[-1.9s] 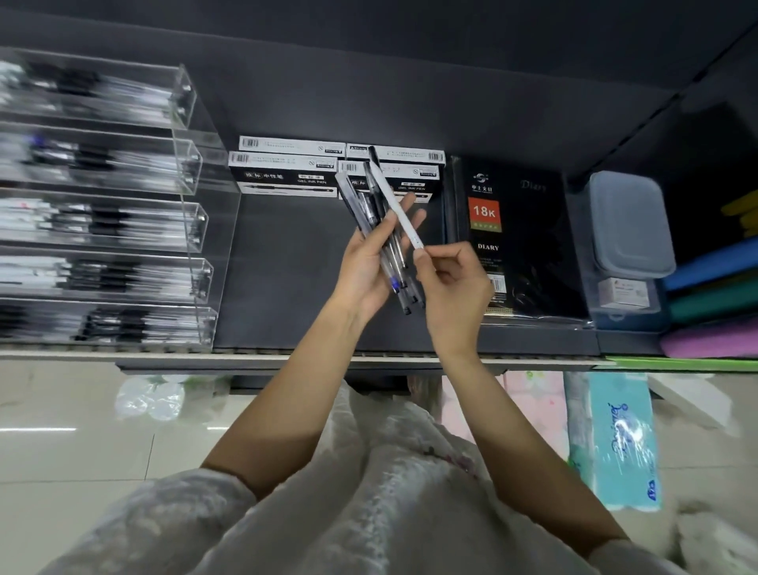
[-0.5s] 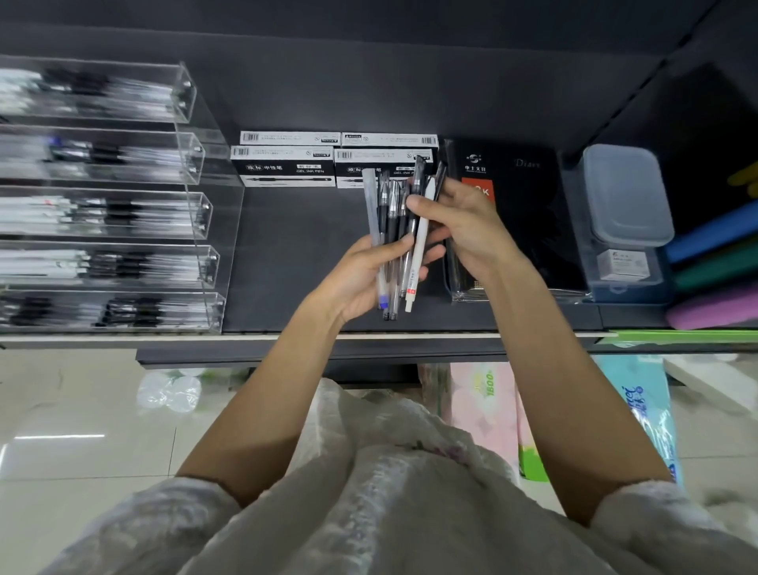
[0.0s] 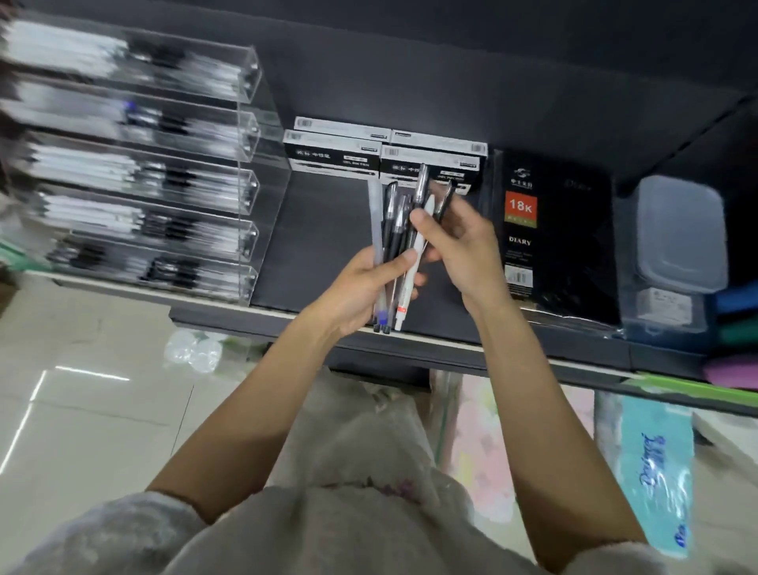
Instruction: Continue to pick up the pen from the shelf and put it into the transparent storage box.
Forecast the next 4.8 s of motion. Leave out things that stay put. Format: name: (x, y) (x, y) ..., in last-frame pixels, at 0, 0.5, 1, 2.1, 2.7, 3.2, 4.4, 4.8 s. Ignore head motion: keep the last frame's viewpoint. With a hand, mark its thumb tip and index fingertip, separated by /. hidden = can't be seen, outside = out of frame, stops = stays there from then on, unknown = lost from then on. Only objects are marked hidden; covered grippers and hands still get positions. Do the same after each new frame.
bunch of pens: (393, 251) (142, 246) outside (28, 264) (50, 276) (37, 282) (52, 276) (48, 277)
white pen: (413, 261) (166, 232) (103, 224) hidden hidden hidden hidden hidden
black-capped clear pen: hidden hidden hidden (32, 240) (175, 273) (191, 274) hidden hidden
frosted pen with blue end: (379, 251) (140, 265) outside (19, 275) (42, 282) (28, 288) (41, 284) (39, 285)
left hand: (412, 252)/(428, 247) (166, 235)/(177, 226) outside (33, 249)/(72, 238) (63, 260)/(69, 248) (54, 263)/(58, 248) (71, 261)/(63, 251) (65, 260)/(58, 249)
right hand: (409, 212)/(417, 190) (202, 277)/(208, 270) (129, 230)/(131, 226) (39, 265)/(43, 255) (203, 283)/(194, 274) (201, 276)/(204, 269) (222, 273)/(223, 274) (230, 279)/(225, 276)

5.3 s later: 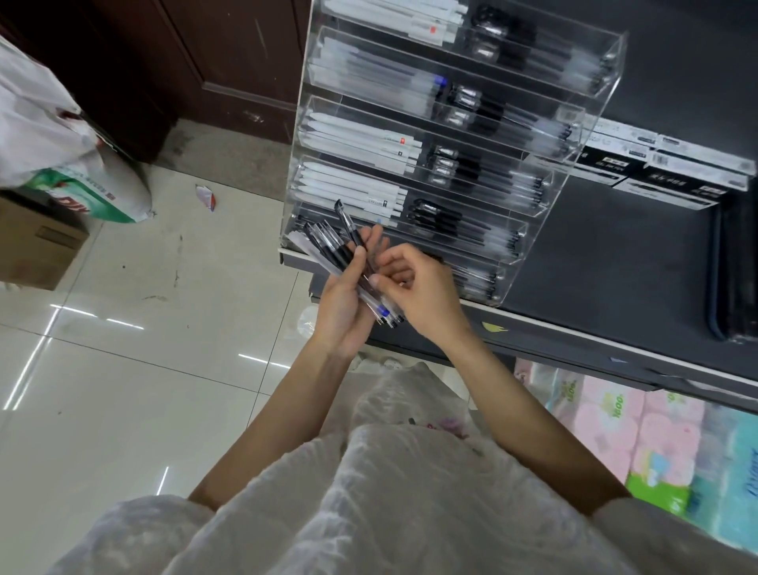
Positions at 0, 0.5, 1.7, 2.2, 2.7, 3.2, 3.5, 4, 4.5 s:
bunch of pens: (345, 269) (329, 274) (293, 280) (284, 275) (288, 269) (263, 278) (257, 287) (277, 281) (287, 266)
black-capped clear pen: (361, 247) (439, 272) hidden hidden hidden hidden hidden hidden hidden
black-capped clear pen: hidden hidden hidden (291, 271) (296, 264) (340, 234) (341, 238) hidden hidden
black-capped clear pen: hidden hidden hidden (285, 275) (288, 268) (265, 277) (259, 286) (278, 278) (290, 262)
frosted pen with blue end: (338, 274) (322, 277) (289, 286) (277, 280) (282, 273) (265, 284) (255, 290) (276, 283) (287, 269)
left hand: (364, 248)/(379, 229) (348, 255)/(353, 239) (302, 257)/(313, 235) (284, 251)/(300, 229) (285, 241)/(302, 220) (269, 258)/(292, 251) (266, 268)/(282, 261) (279, 254)/(303, 244) (290, 234)/(319, 224)
right hand: (368, 280)/(376, 266) (454, 274)/(448, 268) (373, 260)/(371, 255) (352, 241)/(350, 232) (324, 288)/(327, 263) (375, 255)/(365, 244) (379, 243)/(366, 234) (369, 248)/(360, 239) (334, 289)/(334, 282)

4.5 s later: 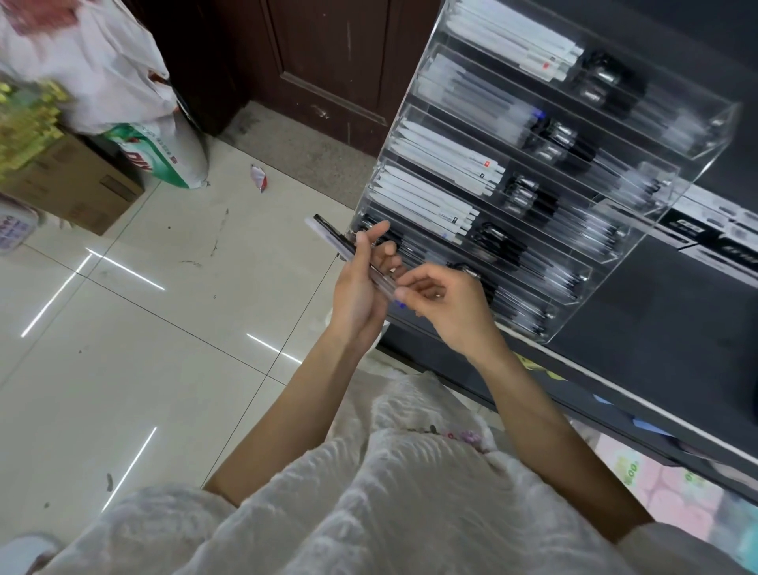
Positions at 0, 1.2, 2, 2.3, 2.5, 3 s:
black-capped clear pen: (359, 257) (407, 249) hidden hidden hidden hidden
frosted pen with blue end: (354, 263) (342, 273) (345, 267) (360, 251) (396, 213) (516, 114)
left hand: (365, 231)/(395, 226) (365, 257)/(371, 268) (369, 256)/(378, 261) (385, 237)/(393, 247) (406, 188)/(426, 208) (487, 104)/(504, 119)
right hand: (395, 292)/(395, 285) (438, 270)/(439, 259) (429, 266)/(409, 252) (411, 245)/(399, 237) (430, 241)/(436, 240) (546, 169)/(546, 160)

